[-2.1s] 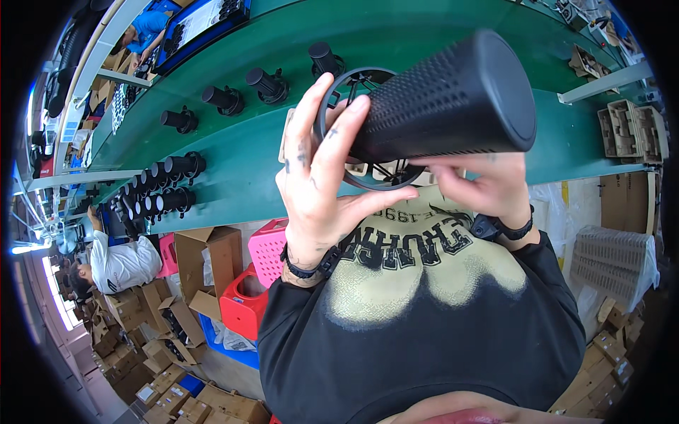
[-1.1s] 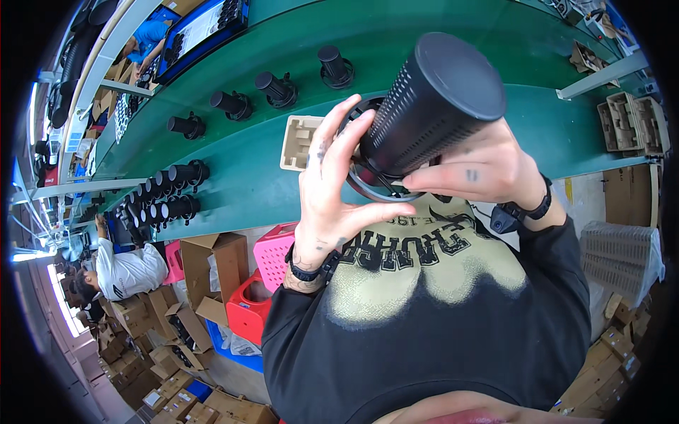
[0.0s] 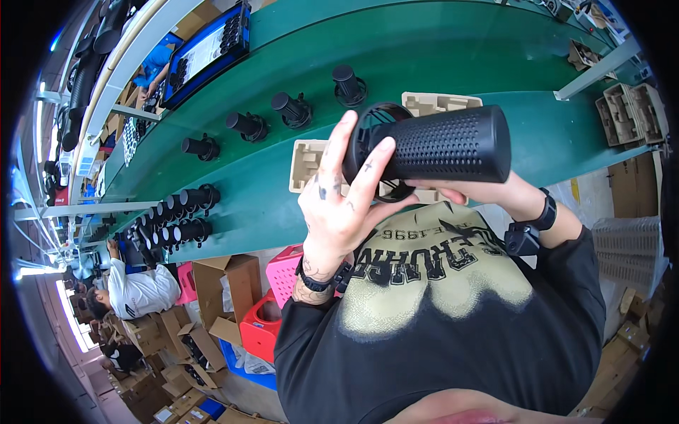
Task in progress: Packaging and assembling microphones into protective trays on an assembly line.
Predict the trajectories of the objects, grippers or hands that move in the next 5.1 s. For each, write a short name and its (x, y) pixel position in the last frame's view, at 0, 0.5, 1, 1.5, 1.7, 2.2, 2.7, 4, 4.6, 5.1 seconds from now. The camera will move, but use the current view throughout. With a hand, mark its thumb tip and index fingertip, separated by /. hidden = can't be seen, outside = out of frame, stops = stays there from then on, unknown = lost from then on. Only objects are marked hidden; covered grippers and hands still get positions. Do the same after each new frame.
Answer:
black microphone with shock mount: (424, 146) (390, 126) (360, 126) (403, 131) (404, 132) (412, 142) (413, 144) (405, 146) (442, 124) (433, 126)
left hand: (405, 196)/(386, 138) (400, 191)/(343, 130) (378, 212)/(331, 129) (338, 155)/(397, 128) (345, 145)/(412, 133) (353, 179)/(384, 136) (364, 193)/(374, 130) (368, 162)/(389, 156) (361, 175)/(372, 168) (383, 183)/(386, 176)
right hand: (415, 184)/(414, 181) (507, 105)/(494, 125) (521, 107)/(511, 137) (492, 128)/(465, 121) (460, 158)/(448, 116) (459, 163)/(463, 123) (453, 164)/(463, 124) (446, 179)/(430, 131) (467, 134)/(460, 108) (435, 114)/(441, 94)

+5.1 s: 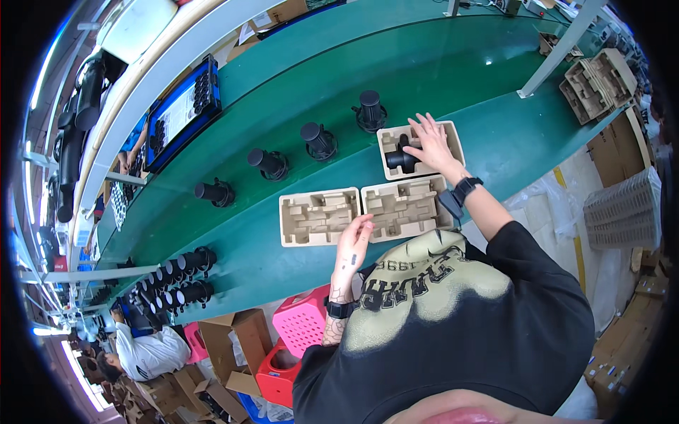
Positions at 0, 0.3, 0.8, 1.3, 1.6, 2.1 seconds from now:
black microphone with shock mount: (408, 157) (407, 157) (452, 130) (475, 117) (466, 67) (532, 32)
molded pulp tray: (420, 151) (428, 140) (486, 109) (514, 95) (503, 53) (558, 28)
left hand: (369, 223)/(372, 215) (370, 220)/(372, 213) (397, 198)/(392, 188) (456, 118)/(446, 109) (455, 62)/(448, 59) (528, 49)/(525, 35)
right hand: (408, 145)/(410, 125) (417, 138)/(424, 119) (487, 121)/(484, 121) (548, 116)/(545, 115) (557, 133)/(565, 129) (557, 135)/(564, 130)

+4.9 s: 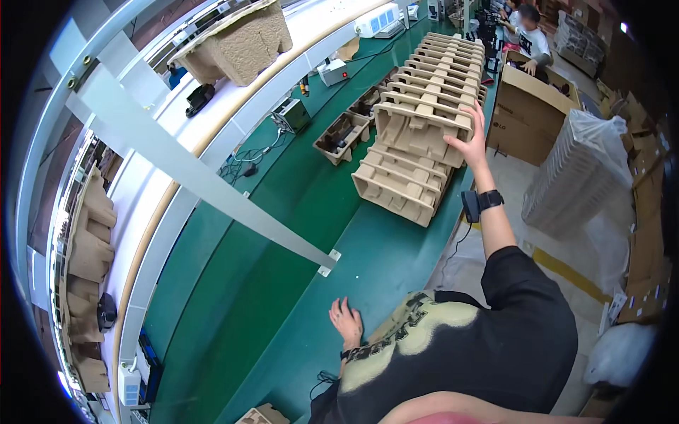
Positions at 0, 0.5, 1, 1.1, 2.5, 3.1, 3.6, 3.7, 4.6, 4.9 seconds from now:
molded pulp tray: (422, 132) (419, 167) (326, 340) (326, 346) (313, 362) (304, 345) (302, 352) (288, 355) (292, 382) (283, 392)
molded pulp tray: (426, 108) (414, 124) hidden hidden hidden hidden hidden (302, 381) (274, 381) (271, 394)
molded pulp tray: (430, 96) (411, 97) hidden hidden hidden hidden hidden (312, 385) (269, 371) (272, 378)
molded pulp tray: (433, 87) (414, 69) hidden hidden hidden hidden hidden (335, 367) (279, 329) (287, 339)
left hand: (354, 309)/(345, 298) (329, 319)/(319, 303) (284, 378)/(286, 372) (281, 392)/(294, 391) (295, 410)/(304, 419) (282, 391)/(293, 399) (281, 407)/(290, 414) (274, 405)/(285, 413) (262, 407)/(262, 404) (277, 399)/(277, 394)
right hand: (445, 133)/(462, 104) (495, 151)/(494, 116) (322, 307)/(317, 301) (328, 317)/(323, 304) (305, 331)/(285, 317) (313, 320)/(314, 314) (308, 335)/(321, 329) (303, 331)/(314, 328) (284, 375)/(294, 369) (314, 401)/(262, 400)

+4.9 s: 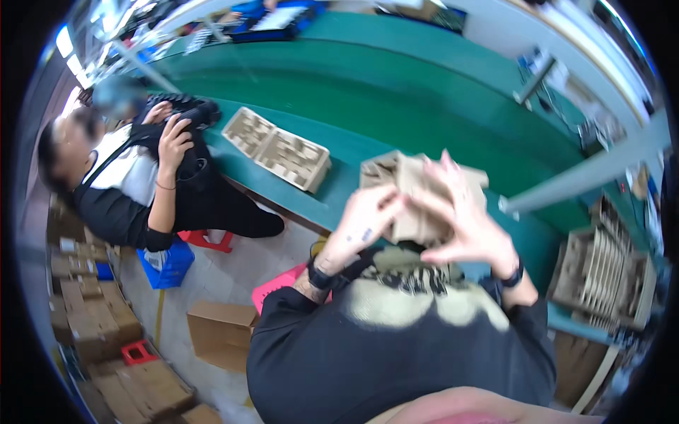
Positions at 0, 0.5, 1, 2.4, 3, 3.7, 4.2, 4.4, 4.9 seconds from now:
molded pulp tray: (387, 196) (370, 181) (393, 153) (371, 151) stops
molded pulp tray: (416, 196) (399, 186) (445, 172) (480, 197) (492, 184) (476, 147) (435, 180) (448, 183) (448, 183)
molded pulp tray: (446, 196) (442, 195) (494, 194) (519, 221) (529, 217) (511, 225) (501, 225) stops
molded pulp tray: (467, 196) (429, 231) stops
black microphone with shock mount: hidden hidden hidden (276, 151) (276, 151) (276, 151) (276, 151) (276, 151) (246, 148)
left hand: (403, 201)/(401, 197) (382, 181)/(386, 155) (405, 144)/(406, 122) (492, 196)/(484, 190) (513, 191)/(510, 188) (497, 157)/(487, 150) (479, 200)/(472, 197) (477, 213)/(477, 199) (240, 145)/(222, 140)
right hand: (430, 252)/(420, 192) (440, 232)/(431, 170) (470, 225)/(477, 168) (499, 242)/(511, 198) (507, 239)/(529, 199) (506, 263)/(524, 242) (515, 266)/(517, 244) (520, 270)/(524, 246) (452, 261)/(449, 255)

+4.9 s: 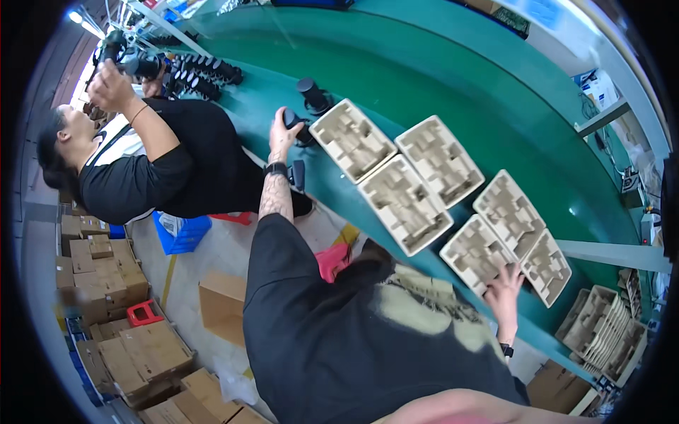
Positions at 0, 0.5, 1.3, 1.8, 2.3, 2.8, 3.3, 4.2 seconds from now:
molded pulp tray: (352, 140) (352, 140) (352, 140) (352, 140) (352, 140) (348, 125) (366, 117) (521, 137)
molded pulp tray: (439, 161) (439, 161) (439, 161) (439, 161) (439, 161) (439, 161) (438, 158) (577, 182)
black microphone with shock mount: (297, 128) (361, 178) (344, 127) (345, 130) (345, 130) (339, 122) (359, 116) (517, 136)
black microphone with shock mount: (314, 98) (314, 98) (314, 98) (332, 91) (434, 146) (435, 161) (428, 160) (569, 179)
left hand: (287, 120)/(265, 112) (378, 213)/(387, 219) (335, 127)/(331, 110) (304, 94)/(322, 89) (352, 151)/(363, 159) (391, 148)/(382, 149) (407, 135)/(398, 134) (549, 142)/(549, 136)
right hand: (492, 292)/(491, 285) (358, 208)/(365, 161) (358, 160)/(356, 143) (380, 171)/(399, 140) (432, 175)/(445, 150) (415, 183)/(420, 168) (409, 187)/(410, 172) (519, 311)/(529, 314)

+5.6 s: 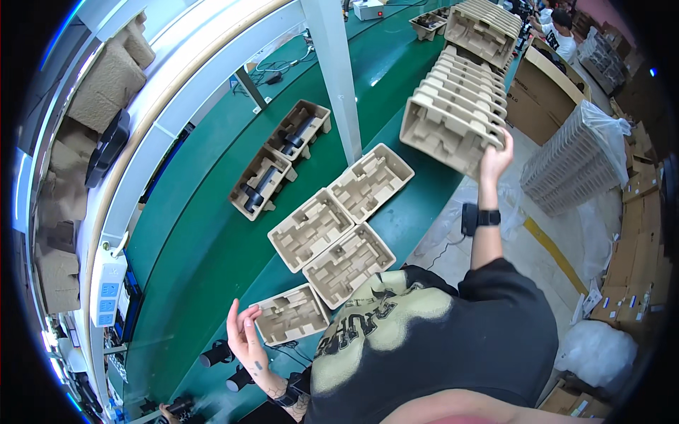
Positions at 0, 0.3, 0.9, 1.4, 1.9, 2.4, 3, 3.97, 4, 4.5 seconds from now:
molded pulp tray: (310, 229) (310, 229) (310, 229) (310, 229) (310, 229) (310, 229) (290, 244) (284, 255) stops
molded pulp tray: (370, 182) (370, 182) (370, 182) (370, 182) (389, 154) (381, 157) (359, 190) (340, 201) stops
tall stack of pulp trays: (458, 111) (481, 132) (506, 153) (493, 126) (456, 116) (452, 119) (459, 130) (436, 142) (438, 141) (435, 149)
left hand: (246, 319)/(234, 301) (253, 309)/(244, 290) (280, 291)/(276, 272) (309, 279)/(316, 257) (394, 177)/(402, 147) (359, 196)/(355, 179) (324, 233)/(318, 211) (341, 241)/(336, 231) (342, 242)/(337, 231) (405, 197)/(400, 184)
right hand: (492, 136)/(499, 125) (539, 165)/(545, 149) (593, 190)/(584, 178) (566, 118)/(557, 121) (515, 98)/(506, 104) (495, 119)/(492, 106) (358, 219)/(345, 203) (468, 152)/(477, 130) (466, 161)/(477, 140) (505, 119)/(501, 112)

